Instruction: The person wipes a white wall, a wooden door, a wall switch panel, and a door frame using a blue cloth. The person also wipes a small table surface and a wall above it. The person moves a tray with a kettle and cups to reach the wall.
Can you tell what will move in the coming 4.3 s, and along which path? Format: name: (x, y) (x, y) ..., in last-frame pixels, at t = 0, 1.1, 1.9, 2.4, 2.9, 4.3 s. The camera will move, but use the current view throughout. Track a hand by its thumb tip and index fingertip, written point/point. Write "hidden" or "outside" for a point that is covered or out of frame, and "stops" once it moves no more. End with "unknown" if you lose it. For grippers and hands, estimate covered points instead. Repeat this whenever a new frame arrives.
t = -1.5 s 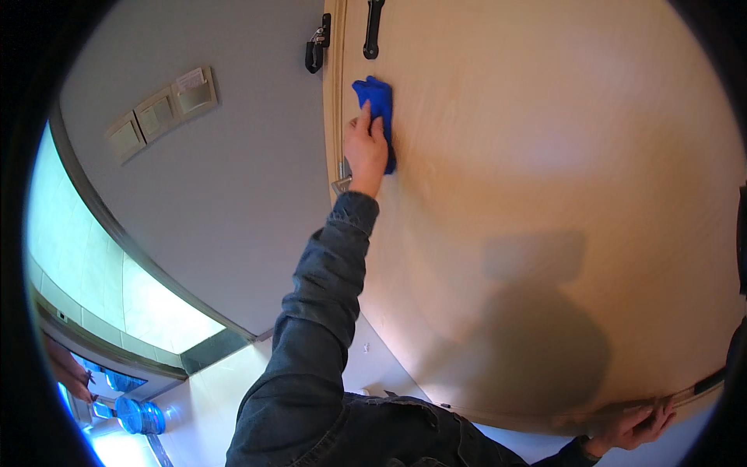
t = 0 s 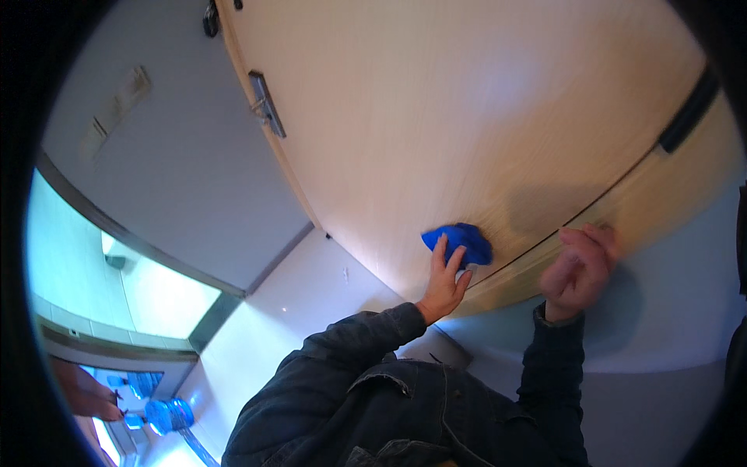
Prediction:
blue cloth: (459, 244) (361, 64) (280, 44) (192, 26) (220, 94) (110, 197)
left hand: (469, 272)/(465, 245) (323, 62)/(358, 49) (221, 144)/(225, 132) (164, 156)/(166, 147) (169, 160)/(171, 156) (102, 223)/(99, 219)
right hand: (574, 248)/(568, 239) (350, 104)/(331, 85) (276, 57)/(269, 57) (191, 29)/(187, 19) (216, 99)/(220, 88) (109, 212)/(102, 213)

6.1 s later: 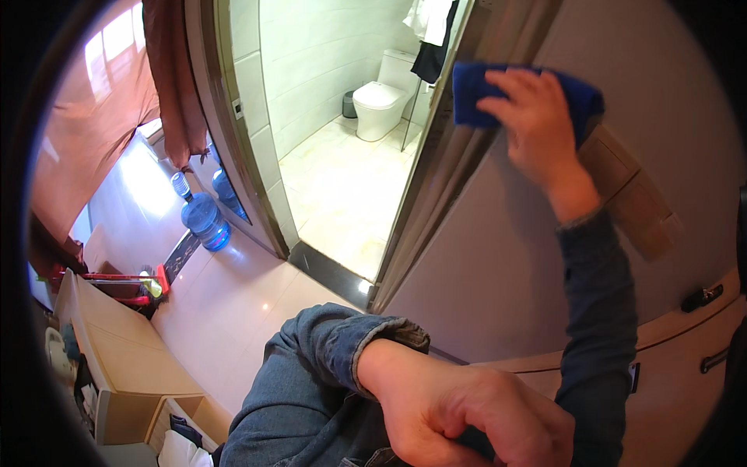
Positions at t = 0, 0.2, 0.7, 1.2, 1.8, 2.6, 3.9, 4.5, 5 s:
blue cloth: (525, 99) (471, 204) (566, 278) (616, 321) (498, 290) (500, 288) (507, 187) (501, 254) (642, 282)
left hand: outside outside (523, 320)/(537, 310) (528, 327)/(537, 321) (472, 293)/(472, 284) (466, 289)/(471, 269) (459, 264)/(464, 237) (450, 256)/(453, 230) (518, 287)/(524, 262)
right hand: (517, 112)/(495, 102) (456, 221)/(445, 214) (557, 285)/(554, 278) (613, 324)/(622, 318) (501, 291)/(502, 298) (509, 292)/(508, 294) (498, 205)/(519, 179) (499, 272)/(505, 255) (637, 285)/(658, 277)

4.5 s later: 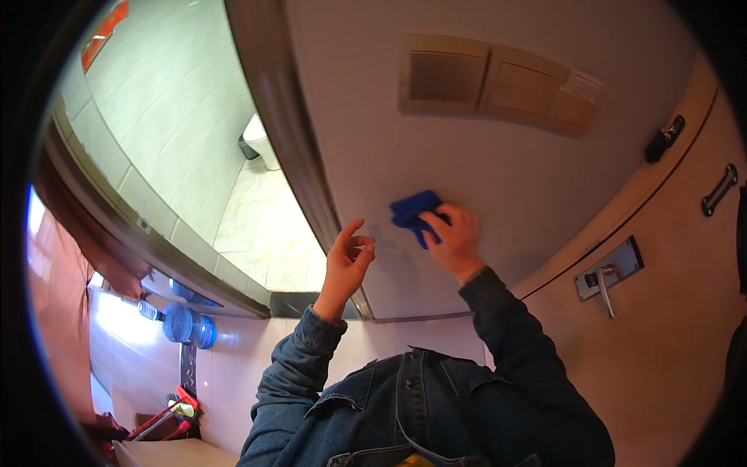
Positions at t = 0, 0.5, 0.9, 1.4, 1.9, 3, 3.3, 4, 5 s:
blue cloth: (420, 215) (588, 158) (623, 138) (614, 130) outside (286, 86) (280, 33) (295, 149) (317, 205)
left hand: (371, 248)/(361, 221) (455, 236)/(448, 209) (485, 234)/(478, 206) (475, 238)/(470, 214) (423, 244)/(418, 220) (316, 118)/(277, 84) (305, 65)/(269, 34) (288, 135)/(271, 122) (308, 186)/(308, 186)
right hand: (431, 231)/(424, 214) (584, 164)/(603, 144) (619, 145)/(634, 125) (612, 147)/(620, 122) (509, 2)/outside (359, 164)/(345, 137) (398, 165)/(381, 159) (396, 173)/(382, 175) (388, 179)/(381, 183)

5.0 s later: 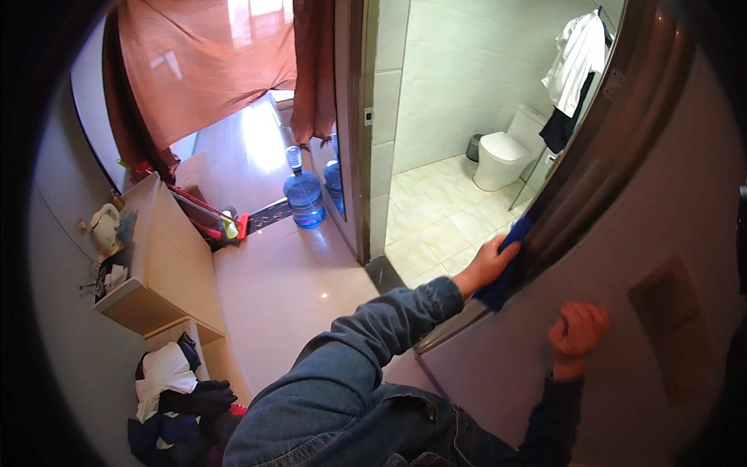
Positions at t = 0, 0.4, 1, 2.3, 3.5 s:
blue cloth: (507, 264) (450, 316) (376, 238) (387, 86) (396, 63)
left hand: (518, 246)/(515, 245) (459, 296)/(460, 300) (367, 211)/(382, 212) (355, 98)/(344, 87) (357, 107)/(353, 93)
right hand: (570, 310)/(564, 308) (525, 314)/(526, 307) (388, 231)/(375, 226) (388, 89)/(392, 80) (396, 61)/(407, 50)

